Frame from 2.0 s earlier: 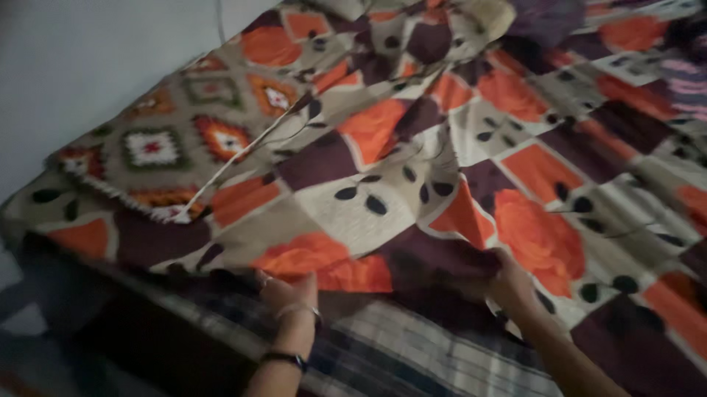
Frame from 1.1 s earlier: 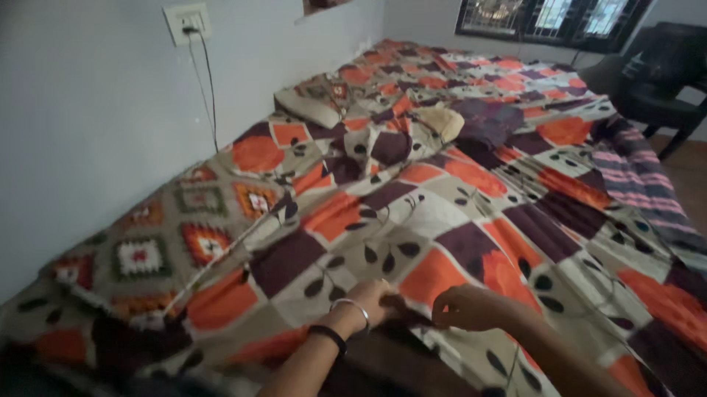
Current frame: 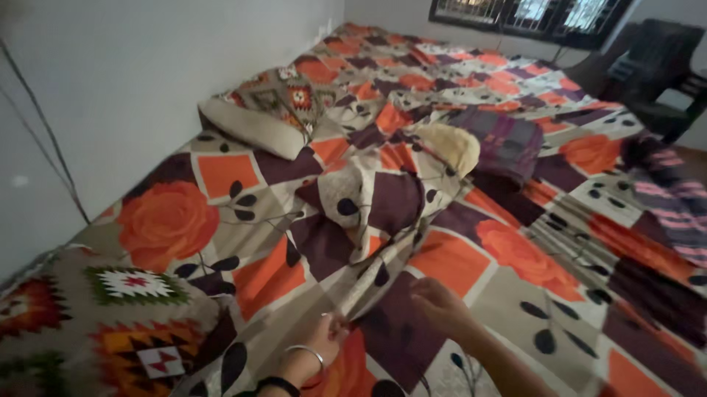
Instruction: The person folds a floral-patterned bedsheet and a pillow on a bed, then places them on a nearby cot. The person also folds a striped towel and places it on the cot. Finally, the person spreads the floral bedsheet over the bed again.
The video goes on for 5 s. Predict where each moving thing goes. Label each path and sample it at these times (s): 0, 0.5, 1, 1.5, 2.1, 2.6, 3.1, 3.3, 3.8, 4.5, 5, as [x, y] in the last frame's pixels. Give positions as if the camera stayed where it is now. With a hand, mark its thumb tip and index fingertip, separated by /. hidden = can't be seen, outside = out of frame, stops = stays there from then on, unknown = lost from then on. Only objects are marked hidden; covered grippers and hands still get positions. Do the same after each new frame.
orange and purple floral bedsheet: [453, 226] [453, 216] [446, 230] [414, 200] stops
yellow pillow in floral pillowcase: [392, 182] [402, 175] [370, 195] [315, 267] [322, 298] [294, 305] [337, 318] [398, 361] outside hidden hidden
left hand: [343, 332]/[337, 328] [345, 302]/[345, 294] [356, 334]/[345, 312] [301, 287]/[303, 272] [252, 355]/[244, 342] [321, 381]/[292, 341] [306, 388]/[302, 331] [305, 378]/[302, 332] [479, 383]/[513, 366] unknown
right hand: [413, 297]/[412, 286] [375, 273]/[378, 259] [384, 252]/[377, 250] [266, 315]/[256, 310] [376, 311]/[385, 299] [409, 294]/[405, 305] [441, 282]/[426, 287] [471, 290]/[451, 297] outside unknown

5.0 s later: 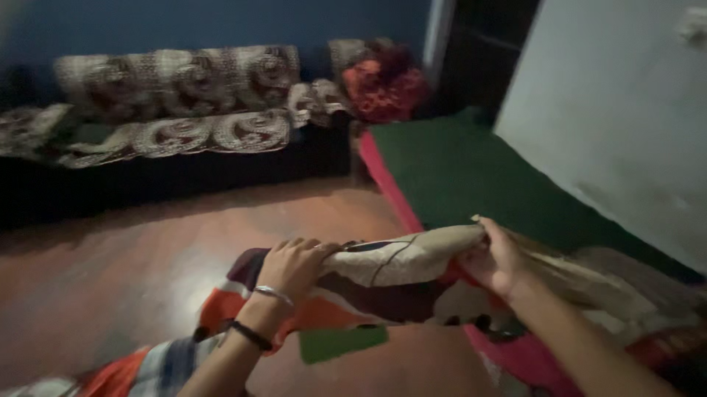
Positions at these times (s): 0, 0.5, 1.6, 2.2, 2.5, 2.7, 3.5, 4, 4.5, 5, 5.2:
yellow pillow in floral pillowcase: [414, 281] [482, 277] [486, 289] [449, 255] stops
left hand: [323, 274]/[337, 246] [394, 269]/[413, 242] [424, 261]/[422, 246] [336, 241]/[329, 213] [254, 271]/[235, 236] [114, 352]/[55, 314] unknown
right hand: [481, 214]/[480, 228] [549, 237]/[544, 241] [507, 275]/[514, 280] [375, 217]/[366, 188] [295, 238]/[276, 198] [171, 293]/[128, 240] unknown

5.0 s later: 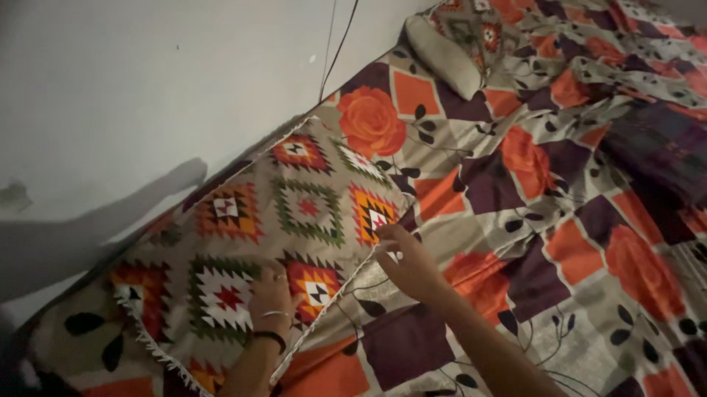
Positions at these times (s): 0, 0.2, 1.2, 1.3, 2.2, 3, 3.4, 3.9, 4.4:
dark multicolored pillow in fringed geometric cover: [265, 243] [277, 248] [345, 245] [339, 243] [458, 286] hidden hidden hidden hidden
left hand: [299, 296]/[272, 265] [300, 291]/[291, 276] [354, 208]/[354, 216] [352, 208]/[351, 213] [466, 170]/[449, 170] outside unknown
right hand: [378, 253]/[380, 232] [380, 254]/[380, 235] [367, 280]/[378, 274] [378, 283]/[385, 283] [568, 225]/[557, 211] unknown

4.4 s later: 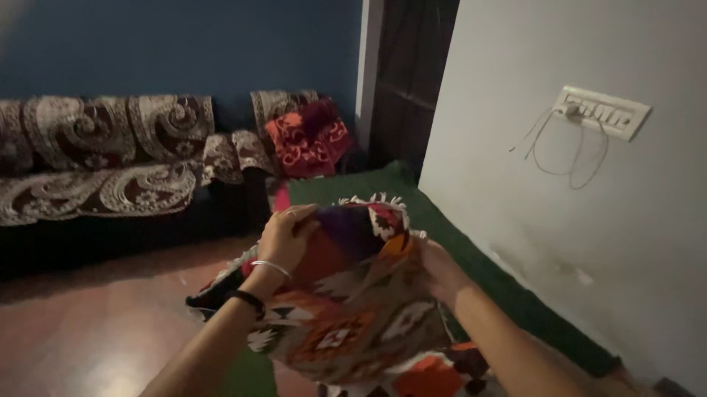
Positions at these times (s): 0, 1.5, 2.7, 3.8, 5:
dark multicolored pillow in fringed geometric cover: [337, 298] [379, 330] hidden hidden hidden
left hand: [316, 222]/[315, 204] [256, 322]/[238, 292] unknown
right hand: [411, 235]/[398, 239] [307, 301]/[288, 266] unknown

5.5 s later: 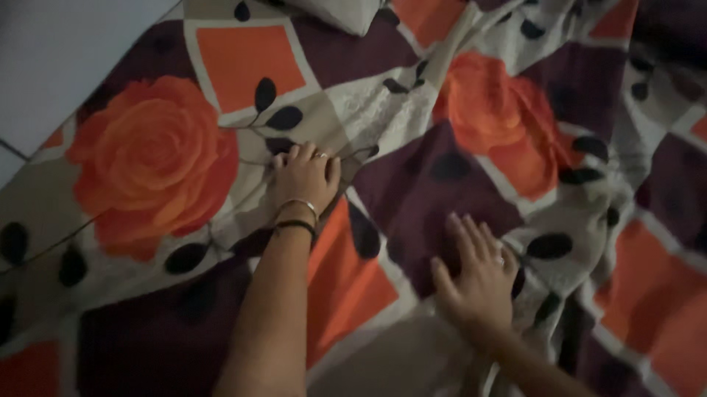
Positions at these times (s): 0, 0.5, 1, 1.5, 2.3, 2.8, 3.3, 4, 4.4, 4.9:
beige pillow in geometric cover: [337, 11] [337, 11] [337, 11] [337, 11] [336, 79] [341, 102] [322, 34] [425, 96] [490, 180] hidden
left hand: [336, 160]/[328, 157] [356, 180]/[348, 151] [350, 149]/[342, 120] [348, 150]/[340, 131] [330, 198]/[322, 176] [327, 206]/[313, 188] [348, 205]/[308, 168] [353, 260]/[336, 203] [342, 283]/[320, 112] unknown
right hand: [433, 263]/[456, 216] [409, 140]/[414, 107] [387, 57]/[421, 2] [390, 53]/[413, 23] [457, 198]/[451, 187] [479, 216]/[482, 214] [452, 178]/[445, 178] [500, 209]/[493, 205] outside unknown

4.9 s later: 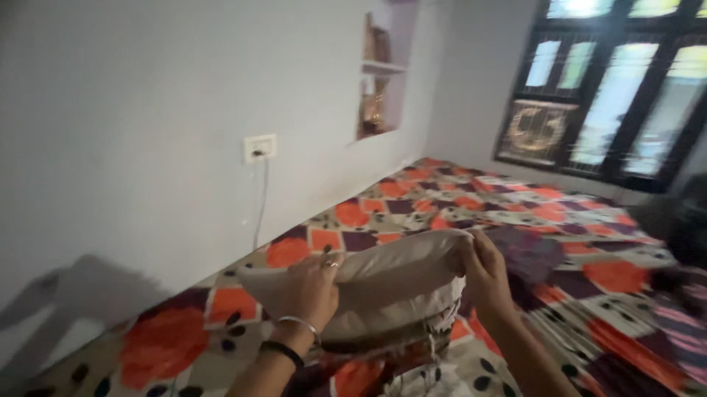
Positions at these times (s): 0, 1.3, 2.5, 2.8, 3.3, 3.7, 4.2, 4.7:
beige pillow in geometric cover: [370, 303] outside hidden hidden hidden hidden hidden hidden
left hand: [328, 279]/[341, 257] outside unknown

